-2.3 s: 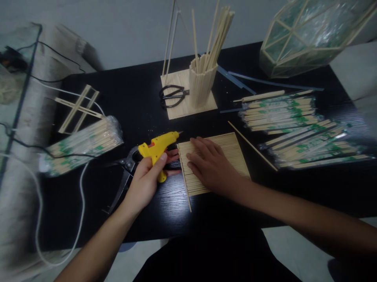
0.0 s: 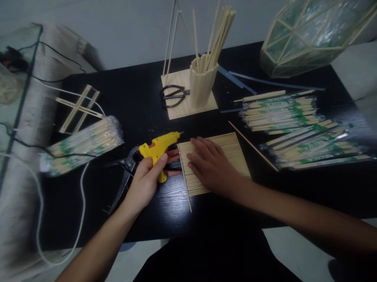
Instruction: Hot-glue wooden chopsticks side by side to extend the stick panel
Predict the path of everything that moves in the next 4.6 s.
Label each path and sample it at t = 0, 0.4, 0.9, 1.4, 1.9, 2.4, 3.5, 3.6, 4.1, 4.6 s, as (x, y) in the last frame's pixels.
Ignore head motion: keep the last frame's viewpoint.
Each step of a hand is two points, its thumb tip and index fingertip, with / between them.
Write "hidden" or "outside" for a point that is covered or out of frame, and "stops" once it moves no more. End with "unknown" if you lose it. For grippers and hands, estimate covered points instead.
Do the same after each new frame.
yellow hot glue gun: (158, 146) (156, 146) (148, 151) (151, 149) (152, 151) (153, 149) (153, 148) (153, 149) (154, 152) (153, 152)
left hand: (170, 152)/(176, 152) (169, 151)/(174, 151) (154, 154)/(157, 170) (156, 152)/(154, 170) (157, 153)/(155, 170) (159, 152)/(158, 165) (158, 153)/(156, 166) (158, 152)/(157, 165) (158, 157)/(157, 169) (159, 157)/(155, 171)

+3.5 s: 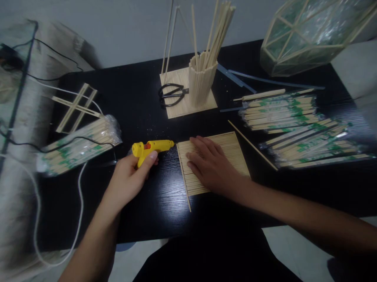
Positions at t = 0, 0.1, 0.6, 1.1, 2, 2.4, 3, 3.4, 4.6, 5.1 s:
yellow hot glue gun: (151, 148) (151, 148) (152, 151) (152, 152) (152, 157) (153, 159) (152, 155) (151, 153) (156, 164) (155, 163)

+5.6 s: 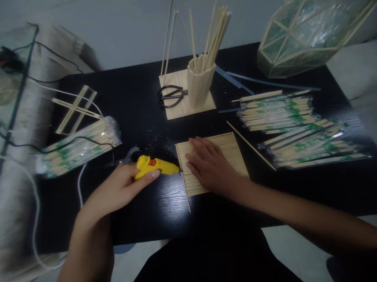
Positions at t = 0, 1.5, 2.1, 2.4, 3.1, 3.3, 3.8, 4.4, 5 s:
yellow hot glue gun: (156, 166) (155, 167) (156, 166) (153, 161) (152, 146) (154, 147) stops
left hand: (158, 173)/(143, 190) (158, 175)/(150, 187) (159, 173)/(151, 185) (158, 167)/(150, 181) (167, 154)/(167, 150) (168, 154)/(168, 151) stops

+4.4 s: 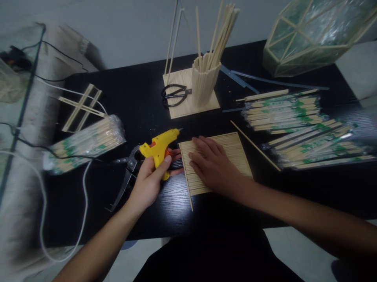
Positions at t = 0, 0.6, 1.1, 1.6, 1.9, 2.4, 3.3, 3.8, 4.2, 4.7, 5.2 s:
right hand: (192, 162)/(190, 157) (192, 162)/(190, 157) (192, 162)/(189, 157) (192, 162)/(188, 156) (192, 161)/(187, 144) stops

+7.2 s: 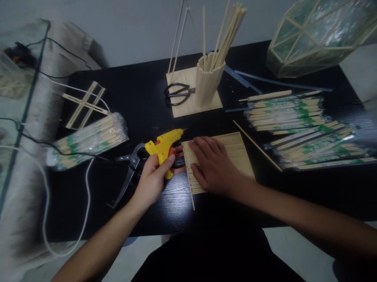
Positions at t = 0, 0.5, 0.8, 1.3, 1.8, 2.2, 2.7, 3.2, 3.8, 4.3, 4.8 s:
right hand: (192, 164)/(188, 144) (192, 165)/(189, 141) (192, 165)/(189, 141) (192, 165)/(189, 142) (192, 165)/(189, 141) (192, 165)/(188, 141) (192, 165)/(189, 142) (192, 165)/(188, 142) (193, 161)/(188, 142) (194, 160)/(191, 156) (194, 159)/(192, 158)

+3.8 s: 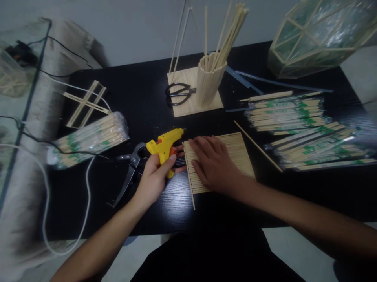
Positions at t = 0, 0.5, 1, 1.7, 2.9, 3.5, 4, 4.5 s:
right hand: (193, 161)/(189, 141) (194, 159)/(191, 156) stops

